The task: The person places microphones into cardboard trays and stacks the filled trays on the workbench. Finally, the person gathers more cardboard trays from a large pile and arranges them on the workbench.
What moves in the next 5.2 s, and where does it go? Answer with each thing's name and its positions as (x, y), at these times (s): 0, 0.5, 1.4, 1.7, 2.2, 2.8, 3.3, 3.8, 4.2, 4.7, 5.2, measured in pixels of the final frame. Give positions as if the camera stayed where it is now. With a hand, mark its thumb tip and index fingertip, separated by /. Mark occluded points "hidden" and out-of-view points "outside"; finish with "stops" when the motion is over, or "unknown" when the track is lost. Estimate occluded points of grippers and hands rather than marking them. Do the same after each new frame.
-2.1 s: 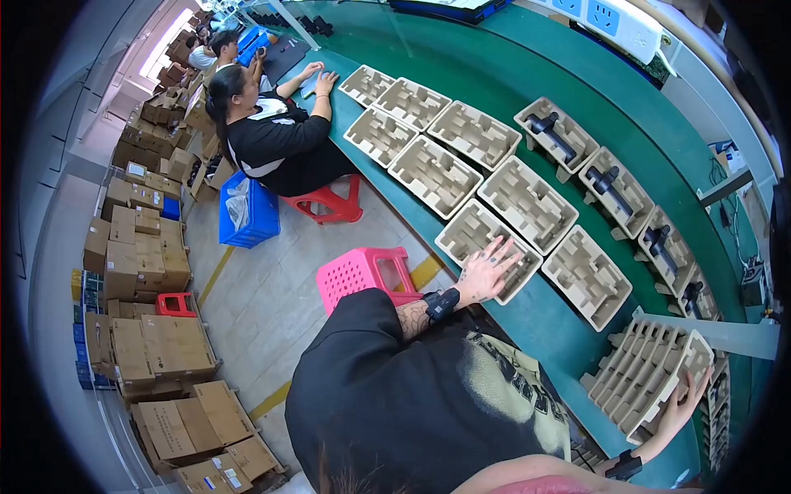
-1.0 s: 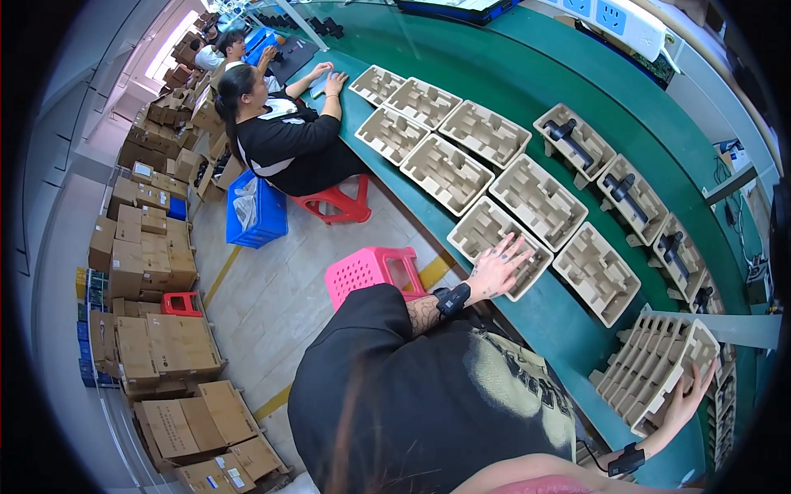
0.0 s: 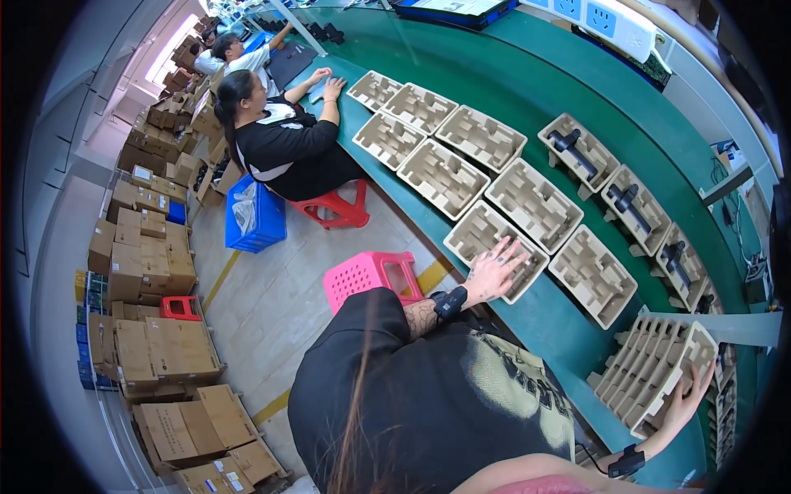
right hand: (686, 381)/(696, 367) (687, 381)/(696, 368) (662, 369)/(684, 352) (663, 370)/(684, 353) (663, 370)/(684, 353) (667, 371)/(686, 354) (667, 370)/(687, 352) (667, 371)/(687, 353) (669, 370)/(688, 354) (677, 373)/(694, 363) (540, 290)/(545, 290)

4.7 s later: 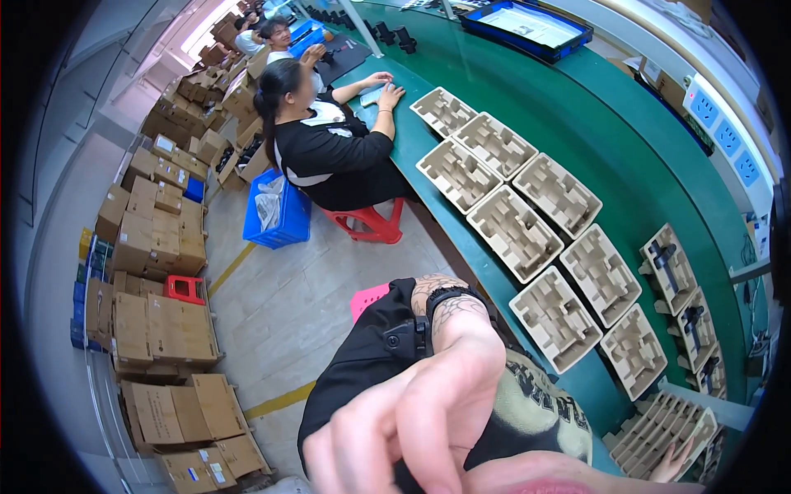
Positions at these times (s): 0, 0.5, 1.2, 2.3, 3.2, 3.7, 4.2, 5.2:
stack of nested cardboard trays: (661, 438) (658, 438) (658, 438) (661, 451) (652, 475) (661, 466) (632, 465) (646, 463)
molded cardboard tray: hidden hidden hidden (683, 475) outside hidden (670, 486) (682, 484)
molded cardboard tray: (514, 232) (514, 232) (468, 199) (469, 184) stops
molded cardboard tray: (555, 319) (555, 319) (520, 262) (518, 245) stops
left hand: outside (514, 196)/(512, 173) (437, 176)/(437, 172) (701, 408)/(699, 402) (652, 459)/(649, 450) (652, 486)/(660, 470) (644, 474)/(645, 466) (666, 462)/(669, 449)
right hand: (676, 444)/(691, 438) (585, 362)/(587, 360) (534, 314)/(548, 302) (649, 488)/(658, 491) outside outside/(667, 483) (594, 486)/(649, 486) (613, 483)/(667, 473)

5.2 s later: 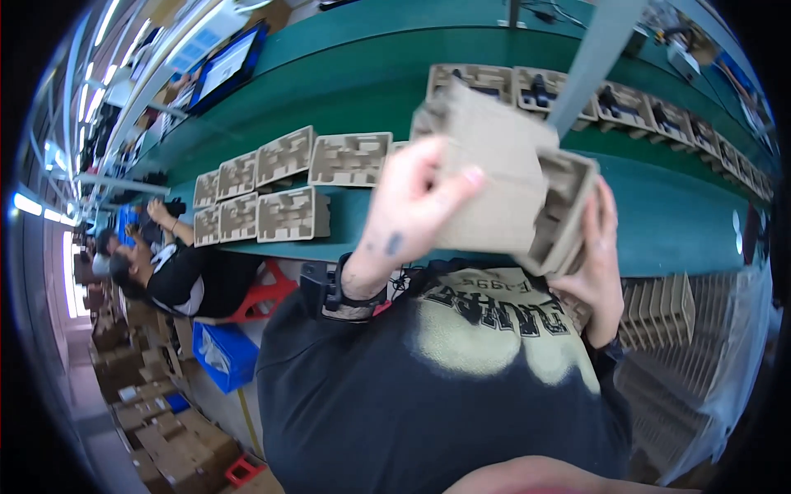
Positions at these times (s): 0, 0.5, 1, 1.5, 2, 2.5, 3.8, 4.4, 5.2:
stack of nested cardboard trays: (554, 212) (583, 209) (610, 198) (606, 242) (604, 210) stops
molded cardboard tray: (484, 173) (374, 236) (380, 222) (380, 222) (380, 222) (380, 222) (355, 226) stops
molded cardboard tray: hidden (583, 191) (634, 167) (620, 230) (612, 202) (517, 232) (471, 224) (441, 215) (441, 215)
left hand: (497, 189)/(491, 177) (408, 234)/(395, 234) (539, 162)/(529, 164) (596, 198)/(593, 190) (571, 165)/(569, 151) (453, 182)/(457, 168) (372, 231)/(366, 207) (227, 243)/(224, 234) (217, 273)/(217, 265)
right hand: (548, 268)/(571, 189) (644, 253)/(652, 203) (668, 194)/(661, 211) (652, 280)/(640, 293) (670, 218)/(669, 227) (596, 257)/(604, 238) (517, 219)/(519, 200) (230, 184)/(230, 179) (223, 190)/(207, 180)

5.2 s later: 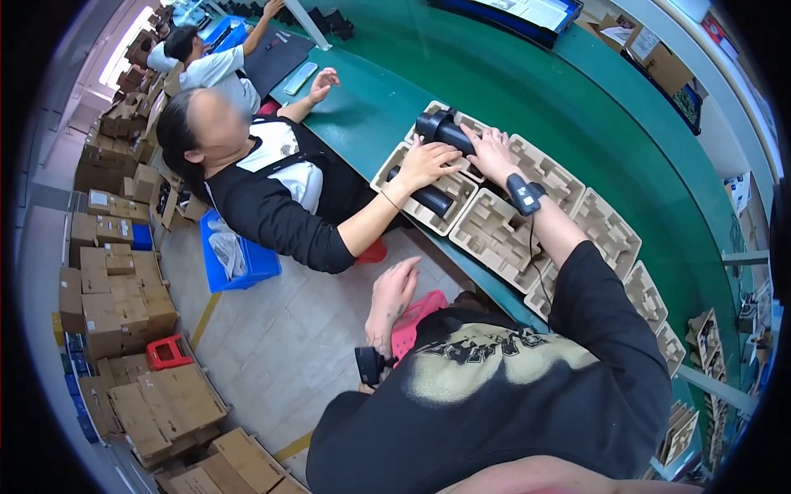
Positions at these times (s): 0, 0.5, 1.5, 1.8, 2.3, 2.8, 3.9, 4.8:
molded cardboard tray: (451, 138) (457, 142) (456, 135) (455, 131) (627, 133) (701, 312) (705, 317) (709, 318)
molded cardboard tray: (424, 189) (431, 189) (399, 87) (403, 85) (524, 42) (678, 240) (709, 280) (709, 280)
black microphone with shock mount: (446, 131) (455, 143) (452, 136) (446, 131) (616, 123) (695, 306) (701, 307) (705, 309)
black microphone with shock mount: (421, 193) (419, 186) (397, 88) (400, 86) (522, 35) (674, 241) (709, 267) (709, 267)
left hand: (412, 270)/(416, 256) (446, 198)/(446, 187) (419, 109)/(411, 105) (416, 114)/(420, 108) (569, 72)/(555, 57) (683, 274)/(681, 262) (583, 295)/(591, 271) (546, 322)/(553, 302)
right hand: (471, 151)/(464, 118) (481, 167)/(480, 147) (596, 292)/(597, 282) (602, 336)/(605, 329) (606, 352)/(609, 343) (622, 416)/(624, 410) (686, 324)/(692, 307) (695, 320)/(699, 313)

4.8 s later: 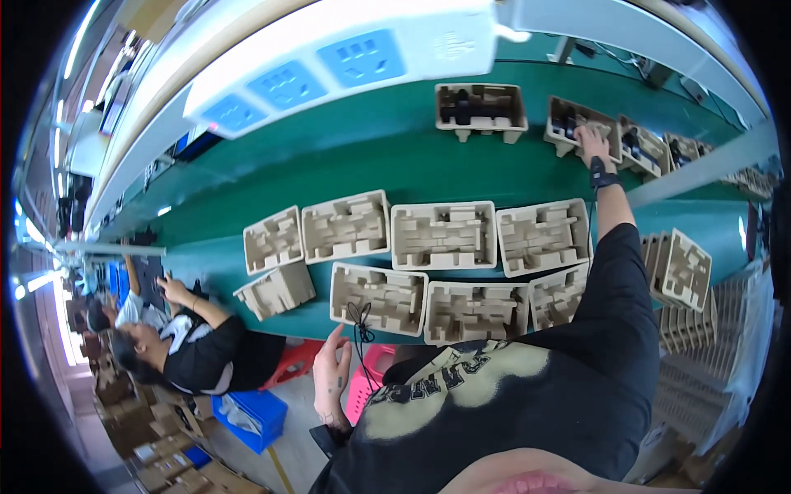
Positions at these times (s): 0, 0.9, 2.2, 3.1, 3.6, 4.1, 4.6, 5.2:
molded cardboard tray: (583, 130) (537, 196) (537, 196) (537, 196) (537, 196) (537, 196) hidden hidden
molded cardboard tray: (277, 290) (270, 299) (295, 302) (315, 287) (308, 294) (304, 299) (296, 308) (296, 308)
molded cardboard tray: (444, 235) (444, 235) (444, 235) (456, 210) (455, 212) (443, 215) (432, 220) (432, 220)
black microphone with shock mount: (573, 126) (551, 152) hidden hidden hidden hidden hidden hidden
left hand: (347, 345)/(340, 327) (274, 298)/(258, 283) (325, 301)/(313, 281) (303, 268)/(301, 246) (297, 269)/(300, 253) (294, 277)/(291, 258) (264, 334)/(256, 325) (232, 284)/(211, 274)
right hand: (581, 144)/(578, 133) (433, 249)/(418, 219) (437, 300)/(428, 268) (480, 260)/(471, 219) (478, 253)/(472, 222) (463, 256)/(455, 227) (373, 359)/(365, 305) (200, 366)/(185, 343)

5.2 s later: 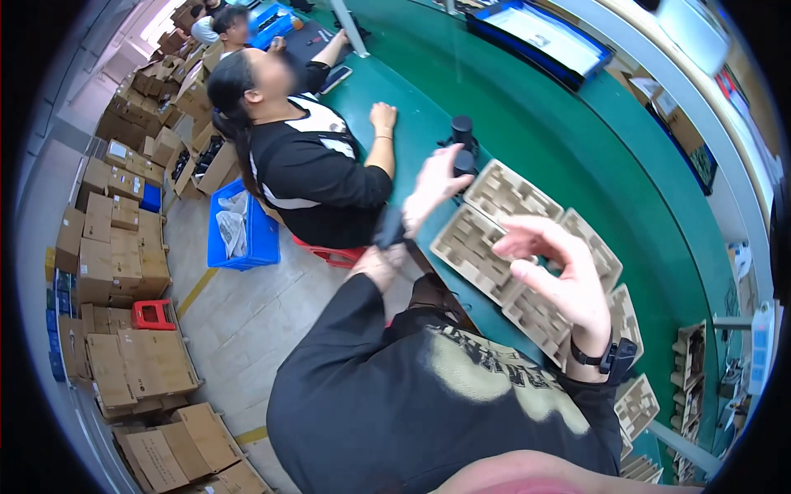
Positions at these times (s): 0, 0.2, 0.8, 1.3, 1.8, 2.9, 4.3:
molded cardboard tray: (513, 200) (513, 200) (513, 200) (513, 200) (513, 200) (513, 200) (643, 320)
molded cardboard tray: (476, 253) (476, 253) (476, 253) (476, 253) (476, 253) (476, 250) (549, 170)
black microphone with shock mount: (461, 133) (461, 133) (490, 122) (511, 194) (506, 195) (503, 195) (666, 318)
black microphone with shock mount: (463, 168) (463, 176) (428, 169) (428, 152) (460, 186) (469, 249) (542, 165)
left hand: (470, 177)/(461, 144) (471, 185)/(469, 161) (427, 189)/(424, 166) (405, 171)/(387, 148) (424, 187)/(448, 193) (448, 239)/(456, 217) (509, 145)/(511, 131)
right hand: (515, 273)/(504, 217) (472, 167)/(479, 123) (507, 139)/(525, 132) (536, 203)/(554, 197) (490, 205)/(506, 185) (506, 262)/(510, 246) (652, 361)/(662, 348)

